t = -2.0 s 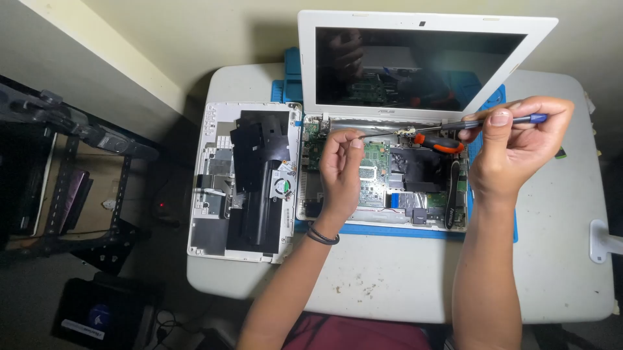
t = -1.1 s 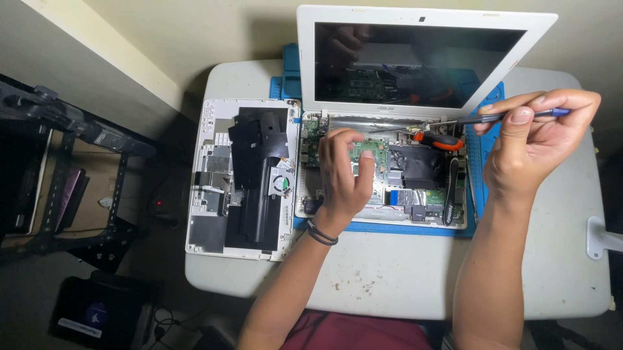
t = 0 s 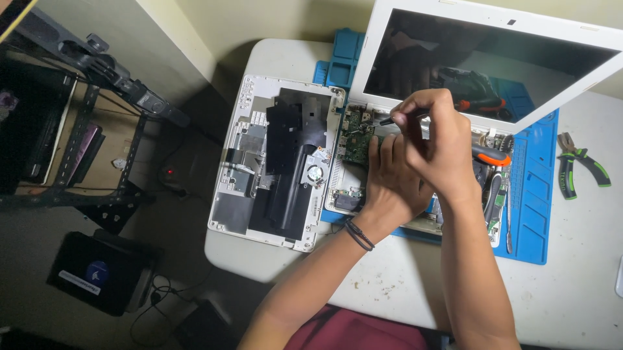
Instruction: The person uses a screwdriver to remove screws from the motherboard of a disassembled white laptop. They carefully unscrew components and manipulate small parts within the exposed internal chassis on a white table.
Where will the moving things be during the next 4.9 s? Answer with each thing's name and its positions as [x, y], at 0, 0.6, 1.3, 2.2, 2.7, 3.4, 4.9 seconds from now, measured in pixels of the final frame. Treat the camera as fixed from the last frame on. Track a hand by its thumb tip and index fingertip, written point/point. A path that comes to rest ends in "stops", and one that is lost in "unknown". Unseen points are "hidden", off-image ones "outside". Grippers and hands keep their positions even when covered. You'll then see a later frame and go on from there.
blue-handled precision screwdriver: [391, 121] [362, 111] hidden hidden [419, 137] hidden hidden
left hand: [433, 171]/[417, 140] [420, 178]/[423, 143] [421, 172]/[408, 182] [416, 172]/[419, 148] [414, 173]/[418, 154] [419, 172]/[420, 140] [419, 178]/[417, 155]
right hand: [399, 111]/[410, 109] [364, 101]/[368, 95] [354, 99]/[384, 95] [353, 106]/[368, 103] [377, 89]/[371, 109] [385, 92]/[376, 111] [384, 103]/[381, 113]

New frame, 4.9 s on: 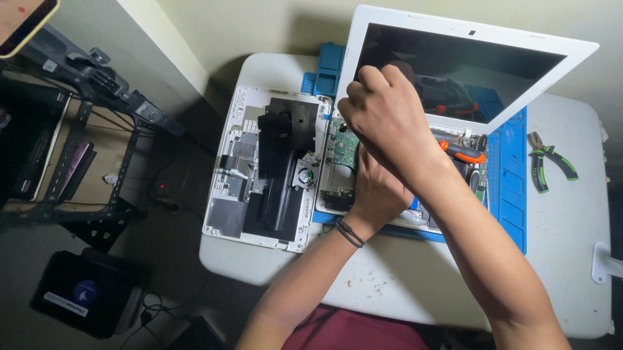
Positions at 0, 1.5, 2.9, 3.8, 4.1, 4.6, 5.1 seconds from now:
left hand: [402, 176]/[399, 154] [408, 174]/[402, 151] [411, 182]/[397, 169] [410, 180]/[401, 165] [411, 180]/[400, 166] [413, 181]/[397, 165] [408, 187]/[394, 166]
right hand: [366, 107]/[364, 117] [436, 115]/[435, 120] [355, 130]/[349, 127] [355, 130]/[351, 127] [348, 135]/[344, 129] [351, 132]/[347, 130] [351, 128]/[350, 131]

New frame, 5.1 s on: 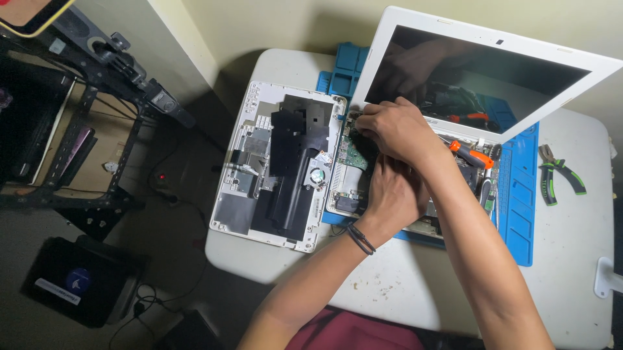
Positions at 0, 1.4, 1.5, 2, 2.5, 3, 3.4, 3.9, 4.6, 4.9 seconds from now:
left hand: [423, 192]/[410, 171] [427, 196]/[410, 171] [428, 195]/[410, 170] [430, 186]/[414, 169] [429, 188]/[418, 171] [429, 195]/[419, 180] [393, 158]/[396, 165] [351, 146]/[358, 137] stops
right hand: [367, 130]/[365, 133] [368, 135]/[368, 132] [368, 135]/[368, 131] [366, 135]/[365, 134] [369, 135]/[369, 136] [370, 139]/[369, 137] [376, 142]/[381, 144] [391, 147]/[371, 140] [384, 146]/[371, 139] [384, 148]/[372, 139]

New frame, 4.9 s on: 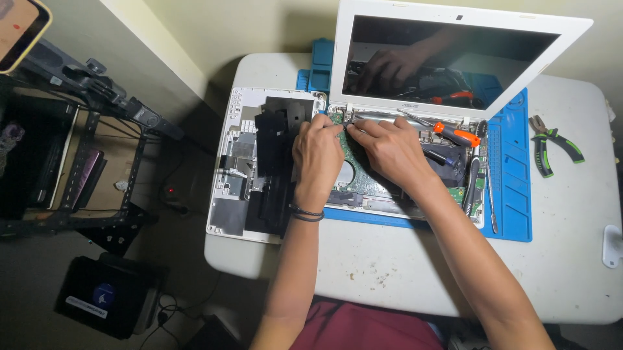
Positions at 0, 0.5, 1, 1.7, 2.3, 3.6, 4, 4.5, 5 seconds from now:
blue-handled precision screwdriver: [431, 156] [431, 156] [431, 156] [431, 156] [431, 156] [431, 156] [431, 156] [431, 156] [421, 145]
right hand: [366, 139]/[353, 131] [365, 138]/[354, 133] [370, 138]/[351, 132] [355, 133]/[352, 126] [353, 129]/[349, 122] [365, 134]/[354, 130] [367, 137]/[351, 130] [368, 142]/[350, 129] [420, 148]/[424, 142]

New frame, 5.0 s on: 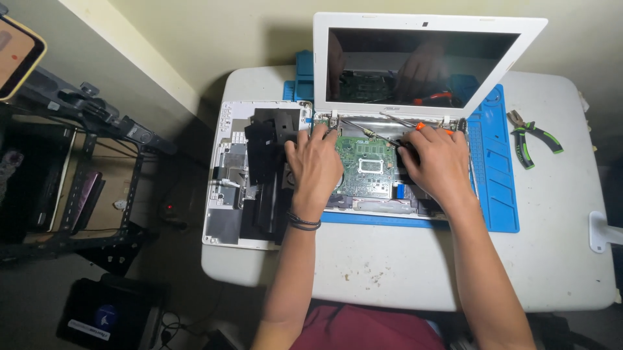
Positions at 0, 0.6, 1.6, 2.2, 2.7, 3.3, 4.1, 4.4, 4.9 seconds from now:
blue-handled precision screwdriver: [396, 144] [405, 144] [406, 148] [413, 143] [437, 134] [436, 138] [437, 135] [427, 130] [387, 112]
left hand: [329, 151]/[334, 136] [359, 138]/[363, 128] [376, 144]/[379, 142] [368, 139]/[371, 140] [361, 128]/[354, 129] [367, 129]/[357, 130] [358, 136]/[350, 124] [359, 156]/[352, 140] [372, 164]/[353, 137]
right hand: [403, 148]/[406, 143] [413, 146]/[408, 143] [412, 150]/[407, 143] [420, 149]/[413, 141] [444, 138]/[436, 130] [439, 141]/[433, 135] [445, 137]/[439, 129] [440, 135]/[439, 129] [397, 113]/[393, 112]

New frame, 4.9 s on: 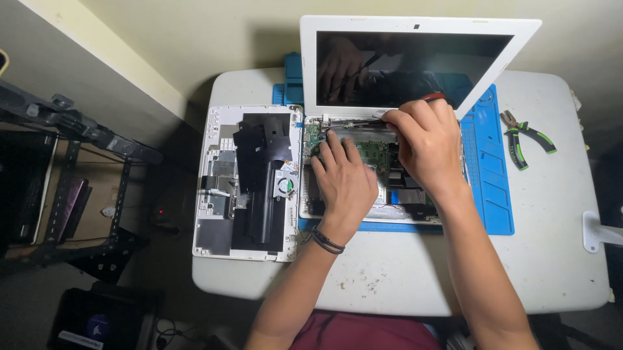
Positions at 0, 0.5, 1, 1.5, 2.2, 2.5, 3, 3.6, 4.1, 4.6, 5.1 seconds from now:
blue-handled precision screwdriver: [381, 119] [362, 116] [330, 106] [323, 108] hidden hidden hidden hidden hidden hidden hidden
left hand: [366, 168]/[346, 140] [365, 170]/[346, 139] [365, 169]/[345, 140] [361, 166]/[343, 141] [359, 167]/[339, 140] [361, 165]/[343, 140] [361, 167]/[341, 141] [353, 174]/[346, 154] [359, 167]/[342, 136] [366, 173]/[359, 147] [364, 178]/[360, 165]
right hand: [391, 117]/[386, 116] [372, 109]/[370, 111] [334, 90]/[343, 95] [347, 85]/[320, 74] [307, 77]/[318, 94] [321, 73]/[329, 86] [321, 79]/[326, 92] [319, 82]/[320, 101] [322, 84]/[319, 101] [314, 85]/[318, 104] [308, 87]/[317, 102]

